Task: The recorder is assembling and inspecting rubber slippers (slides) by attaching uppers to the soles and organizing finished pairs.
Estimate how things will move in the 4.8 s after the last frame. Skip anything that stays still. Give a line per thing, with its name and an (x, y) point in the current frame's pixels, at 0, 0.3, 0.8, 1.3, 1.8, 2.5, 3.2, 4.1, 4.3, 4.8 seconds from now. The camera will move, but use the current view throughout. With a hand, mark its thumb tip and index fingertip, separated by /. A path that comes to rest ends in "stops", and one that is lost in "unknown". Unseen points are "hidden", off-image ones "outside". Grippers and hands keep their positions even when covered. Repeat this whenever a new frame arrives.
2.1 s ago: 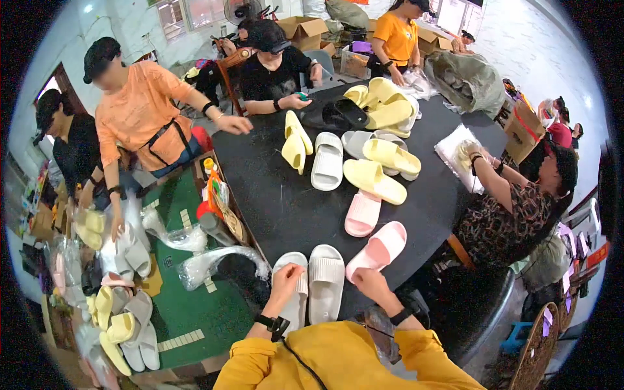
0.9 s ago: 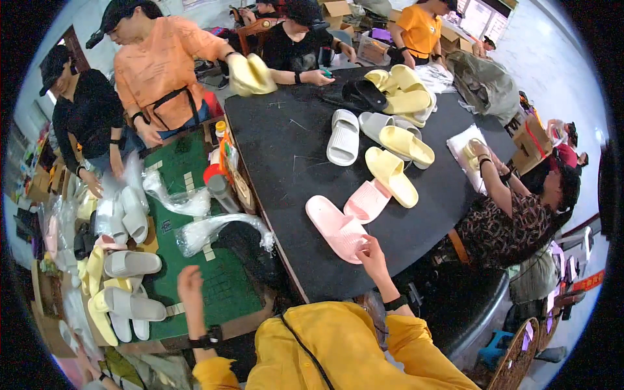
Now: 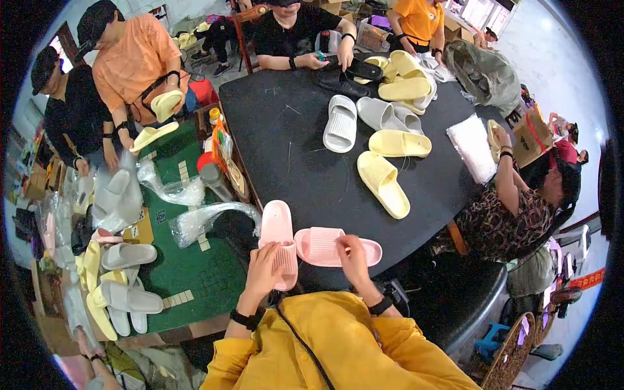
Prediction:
pink slipper: (278, 244) (280, 246) (290, 259) (290, 239) (309, 241) (378, 246) (341, 239) (335, 240) stops
pink slipper: (336, 248) (338, 246) (344, 229) (351, 223) (336, 243) (334, 243) (302, 237) stops
thin plastic tie: hidden hidden hidden hidden hidden hidden (281, 255) (289, 279) (277, 284) (278, 287)
left hand: (282, 266)/(279, 245) (283, 260)/(287, 246) (286, 253)/(287, 241) (256, 233)/(268, 226) (313, 264)/(288, 228) (321, 260)/(328, 247) (282, 260)/(281, 253) (290, 292)/(285, 289) (268, 290)/(267, 292) (264, 290)/(264, 293)
right hand: (336, 245)/(337, 241) (327, 249)/(327, 241) (347, 244)/(350, 229) (351, 235)/(352, 225) (336, 255)/(335, 245) (383, 261)/(385, 253) (347, 258)/(359, 242) (305, 279)/(293, 268) (295, 287)/(286, 280) (298, 291)/(291, 286)

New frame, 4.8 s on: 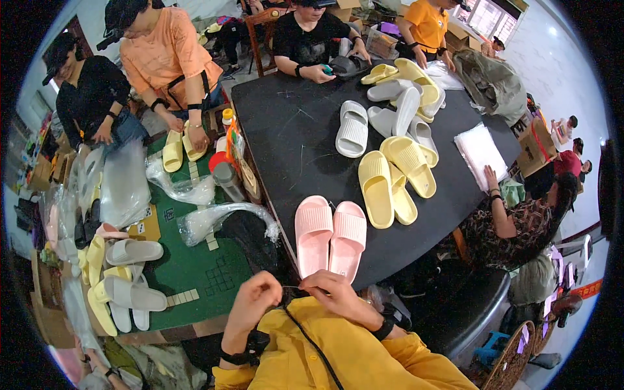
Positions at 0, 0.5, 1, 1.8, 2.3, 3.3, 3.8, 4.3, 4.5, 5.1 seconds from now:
pink slipper: (347, 242) (347, 242) (347, 242) (348, 240) (347, 239) (339, 256) stops
thin plastic tie: (291, 287) (287, 312) (331, 273) hidden hidden (331, 219) (326, 213) (327, 227) stops
left hand: (276, 289)/(277, 293) (269, 258)/(277, 254) (300, 268)/(306, 268) (332, 257)/(325, 228) (327, 246)/(325, 232) (326, 260)/(320, 248) (326, 259)/(320, 248) (316, 241)/(319, 231) (326, 227)/(329, 218) (323, 225)/(325, 225)
right hand: (310, 292)/(302, 286) (304, 319)/(298, 317) (354, 273)/(354, 270) (337, 251)/(337, 241) (330, 236)/(331, 239) (337, 208)/(336, 208) (324, 212)/(329, 213) (333, 224)/(329, 226) (331, 223)/(328, 226) (334, 226)/(335, 222)

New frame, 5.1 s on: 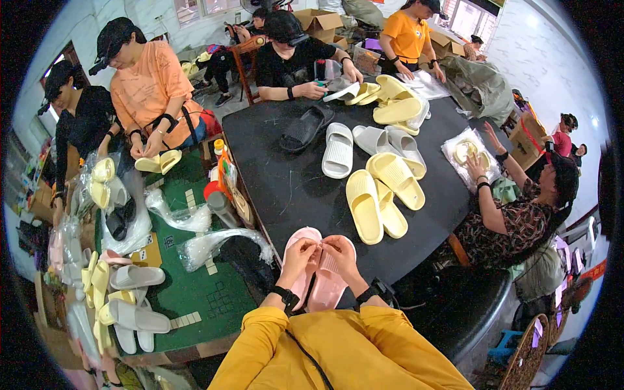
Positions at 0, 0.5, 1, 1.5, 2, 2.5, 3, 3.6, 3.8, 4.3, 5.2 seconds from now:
pink slipper: (331, 275) (332, 274) (333, 274) (332, 275) (333, 274) (332, 274) (332, 274) (332, 275) (333, 275) (316, 268) (132, 292)
pink slipper: (301, 266) (302, 266) (302, 265) (301, 266) (301, 266) (301, 266) (301, 267) (300, 267) (301, 266) (279, 269) (140, 326)
left hand: (315, 245)/(317, 245) (316, 247)/(319, 246) (318, 248)/(320, 246) (317, 248)/(320, 246) (318, 248)/(320, 247) (319, 249)/(321, 247) (318, 248)/(320, 245) (316, 249)/(318, 251) (318, 249)/(320, 250) (295, 280)/(295, 282) (153, 291)/(147, 281)
right hand: (325, 246)/(326, 241) (326, 244)/(324, 243) (327, 243)/(324, 243) (328, 243)/(324, 243) (328, 243)/(324, 244) (328, 242)/(324, 244) (325, 244)/(323, 244) (321, 248)/(323, 247) (322, 248)/(323, 247) (376, 230)/(385, 220) (380, 250)/(382, 240)

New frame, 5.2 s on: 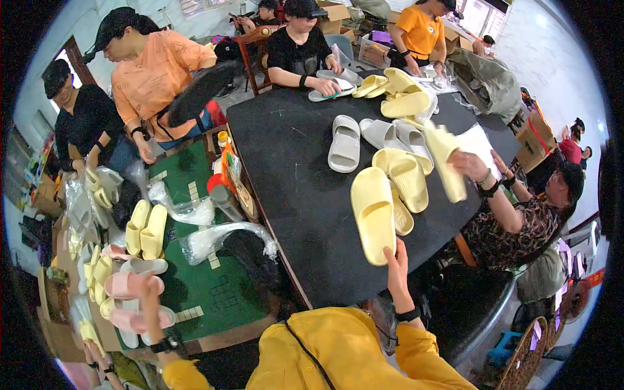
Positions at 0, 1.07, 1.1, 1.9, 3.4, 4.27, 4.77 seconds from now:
pink slipper: (135, 285) (149, 285) stops
pink slipper: (142, 319) (155, 323) stops
yellow slipper: (373, 214) (291, 264) (291, 263) (301, 261) (291, 271) (291, 271) (286, 258)
yellow slipper: (403, 178) (338, 263) (338, 261) (337, 263) (329, 268) stops
pair of yellow slippers: (445, 161) (445, 161) (445, 161) (445, 161) (307, 240) (306, 185) (292, 117)
left hand: (156, 283)/(150, 273) (290, 278)/(280, 260) (288, 276)/(278, 258) (304, 275)/(298, 256) (294, 284)/(284, 265) (280, 265)/(275, 251) (286, 288)/(287, 278)
right hand: (387, 248)/(389, 237) (325, 256)/(335, 259) (325, 255)/(335, 261) (350, 267)/(357, 259) (350, 242)/(346, 222) (353, 186)/(361, 179) (335, 193)/(334, 181)

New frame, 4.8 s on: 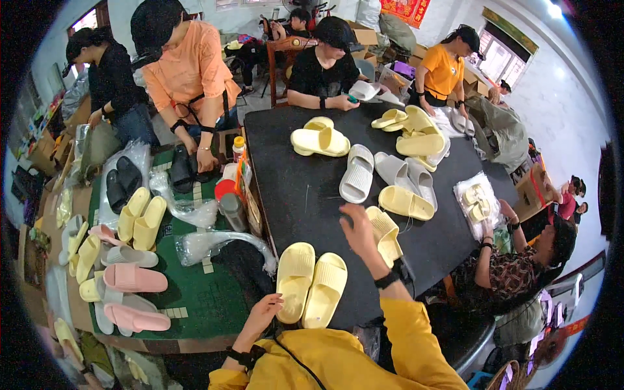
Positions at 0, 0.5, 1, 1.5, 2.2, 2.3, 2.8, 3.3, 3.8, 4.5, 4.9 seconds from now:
thin plastic tie: hidden hidden (274, 280) (268, 279) (269, 276) (268, 279) (293, 319) (284, 351) (300, 329) hidden hidden
left hand: (279, 305)/(281, 296) (293, 302)/(290, 288) (273, 283)/(269, 281) (265, 280)/(262, 282) (267, 279)/(260, 285) (266, 280)/(258, 288) (291, 323)/(284, 326) (269, 299)/(278, 299) (253, 284)/(258, 274) (300, 296)/(298, 284) (317, 299)/(309, 285)
right hand: (343, 221)/(344, 209) (337, 291)/(343, 270) (340, 292)/(350, 271) (331, 296)/(342, 273) (331, 297)/(341, 275) unknown

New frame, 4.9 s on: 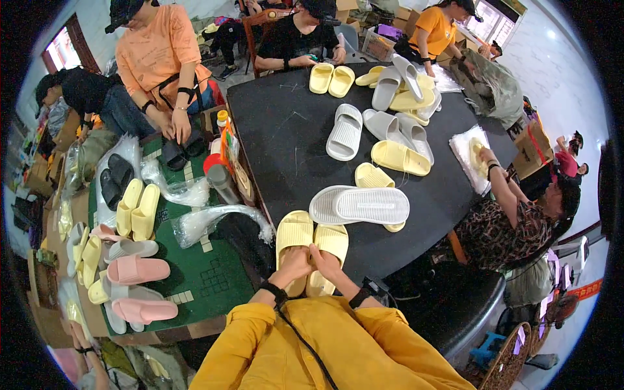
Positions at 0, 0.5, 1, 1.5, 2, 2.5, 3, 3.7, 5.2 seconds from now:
yellow slipper: (293, 249) (286, 254) (284, 255) (283, 256) (289, 253) (292, 254) stops
thin plastic tie: hidden hidden (309, 236) (302, 217) (298, 218) (307, 226) stops
left hand: (317, 265)/(308, 252) (305, 264)/(299, 258) (311, 261)/(299, 266) (311, 258)/(299, 263) (316, 258)/(304, 254) (304, 247)/(304, 244) (305, 228)/(306, 225) stops
right hand: (311, 248)/(312, 256) (301, 253)/(304, 260) (316, 239)/(312, 234) (305, 216)/(307, 213) (300, 217)/(303, 215) (309, 223)/(309, 222) (313, 226)/(310, 223) stops

